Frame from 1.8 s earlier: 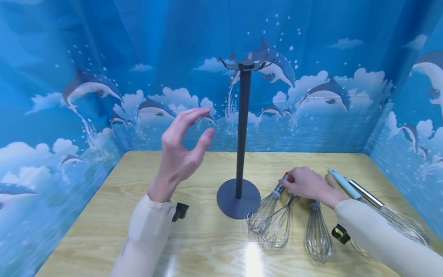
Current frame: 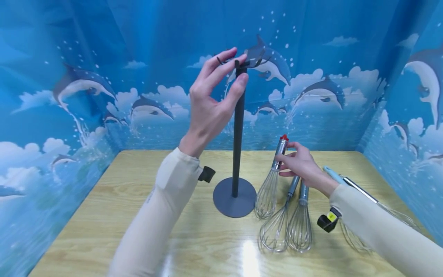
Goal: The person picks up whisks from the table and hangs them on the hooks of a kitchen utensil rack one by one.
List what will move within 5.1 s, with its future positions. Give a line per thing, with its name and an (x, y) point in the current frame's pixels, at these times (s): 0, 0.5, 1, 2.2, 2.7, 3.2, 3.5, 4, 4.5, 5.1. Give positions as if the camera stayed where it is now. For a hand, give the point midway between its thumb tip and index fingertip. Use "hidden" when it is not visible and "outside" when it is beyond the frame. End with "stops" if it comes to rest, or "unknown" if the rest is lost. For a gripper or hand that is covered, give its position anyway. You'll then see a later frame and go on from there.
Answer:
steel whisk with red cap: (272, 177) (285, 148) (295, 124) (292, 99) (266, 110) (253, 110) (252, 109) (246, 109) stops
left hand: (244, 68) (248, 61) (244, 63) (244, 66) (245, 66) (246, 66) (248, 66) (221, 68) (232, 67) (235, 63)
right hand: (280, 150) (291, 123) (299, 99) (279, 72) (263, 84) (253, 87) (252, 88) (263, 97) (279, 125) (287, 157)

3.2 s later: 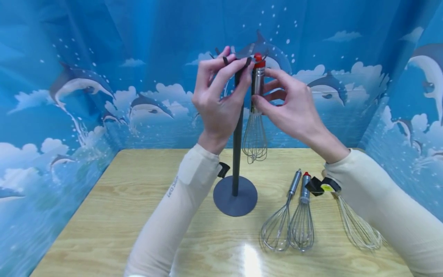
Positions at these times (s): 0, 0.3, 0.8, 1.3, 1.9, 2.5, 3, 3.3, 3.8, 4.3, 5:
steel whisk with red cap: (304, 212) (304, 212) (304, 212) (304, 212) (304, 212) (304, 211) (303, 211) (308, 211) (312, 196) (320, 159) (308, 126)
left hand: (247, 63) (249, 63) (221, 66) (232, 65) (235, 61) (237, 59) (238, 60) (239, 61) stops
right hand: (254, 85) (253, 86) (265, 95) (280, 123) (288, 156) (305, 177) (306, 178) (308, 177) (312, 160) (324, 125) (309, 89)

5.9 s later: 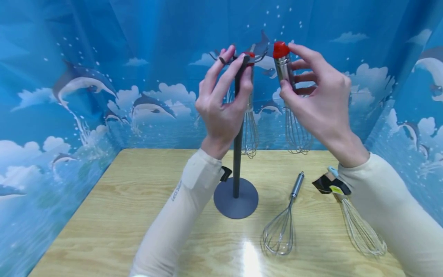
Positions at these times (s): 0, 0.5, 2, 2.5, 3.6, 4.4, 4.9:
steel whisk with red cap: (291, 100) (288, 95) (257, 109) (251, 108) stops
steel whisk with hanging loop: (287, 212) (287, 212) (287, 212) (287, 212) (287, 212) (287, 210) (296, 207)
left hand: (246, 65) (244, 67) (220, 64) (232, 61) (237, 61) stops
right hand: (284, 63) (276, 62) (258, 79) (268, 92) (291, 163) (291, 178) (290, 170)

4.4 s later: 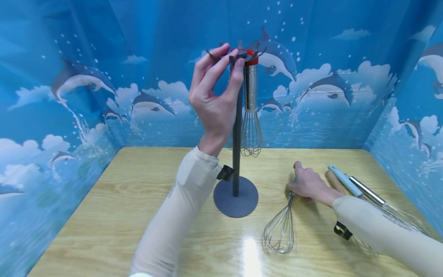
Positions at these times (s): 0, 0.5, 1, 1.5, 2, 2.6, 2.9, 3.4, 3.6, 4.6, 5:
steel whisk with hanging loop: (287, 209) (296, 206) (297, 185) (301, 149) (293, 127) (287, 114) (283, 112) (278, 110) (276, 110) (256, 117) (254, 117)
left hand: (238, 58) (239, 57) (239, 57) (239, 59) (243, 59) (243, 61) (242, 63) (241, 63) (242, 63) (213, 67) (221, 60)
right hand: (291, 177) (291, 168) (296, 145) (305, 117) (297, 93) (287, 80) (282, 77) (272, 76) (269, 77) (255, 92) (260, 101)

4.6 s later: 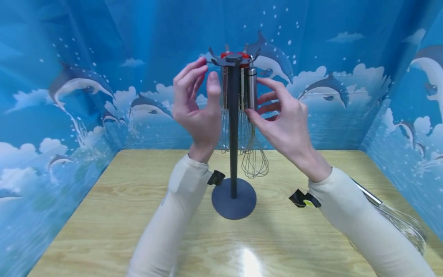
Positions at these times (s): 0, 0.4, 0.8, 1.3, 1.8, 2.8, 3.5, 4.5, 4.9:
wooden-handled whisk: (348, 213) (348, 213) (348, 213) (348, 213) (348, 213) (349, 214) (333, 210) (321, 172) (315, 164)
left hand: (210, 70) (217, 63) (223, 56) (227, 58) (228, 59) (233, 61) (231, 62) (234, 61) (237, 61)
right hand: (251, 95) (256, 103) (280, 107) (296, 124) (307, 142) (318, 187) (314, 192) (314, 149) (314, 141)

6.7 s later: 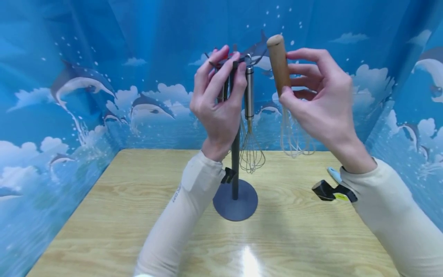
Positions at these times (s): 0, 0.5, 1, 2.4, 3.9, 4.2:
wooden-handled whisk: (286, 97) (276, 102) (273, 104) (270, 99) stops
left hand: (240, 62) (239, 63) (230, 65) (226, 63) (230, 65) (231, 65)
right hand: (283, 71) (271, 77) (268, 79) (312, 115) (330, 188) (327, 189)

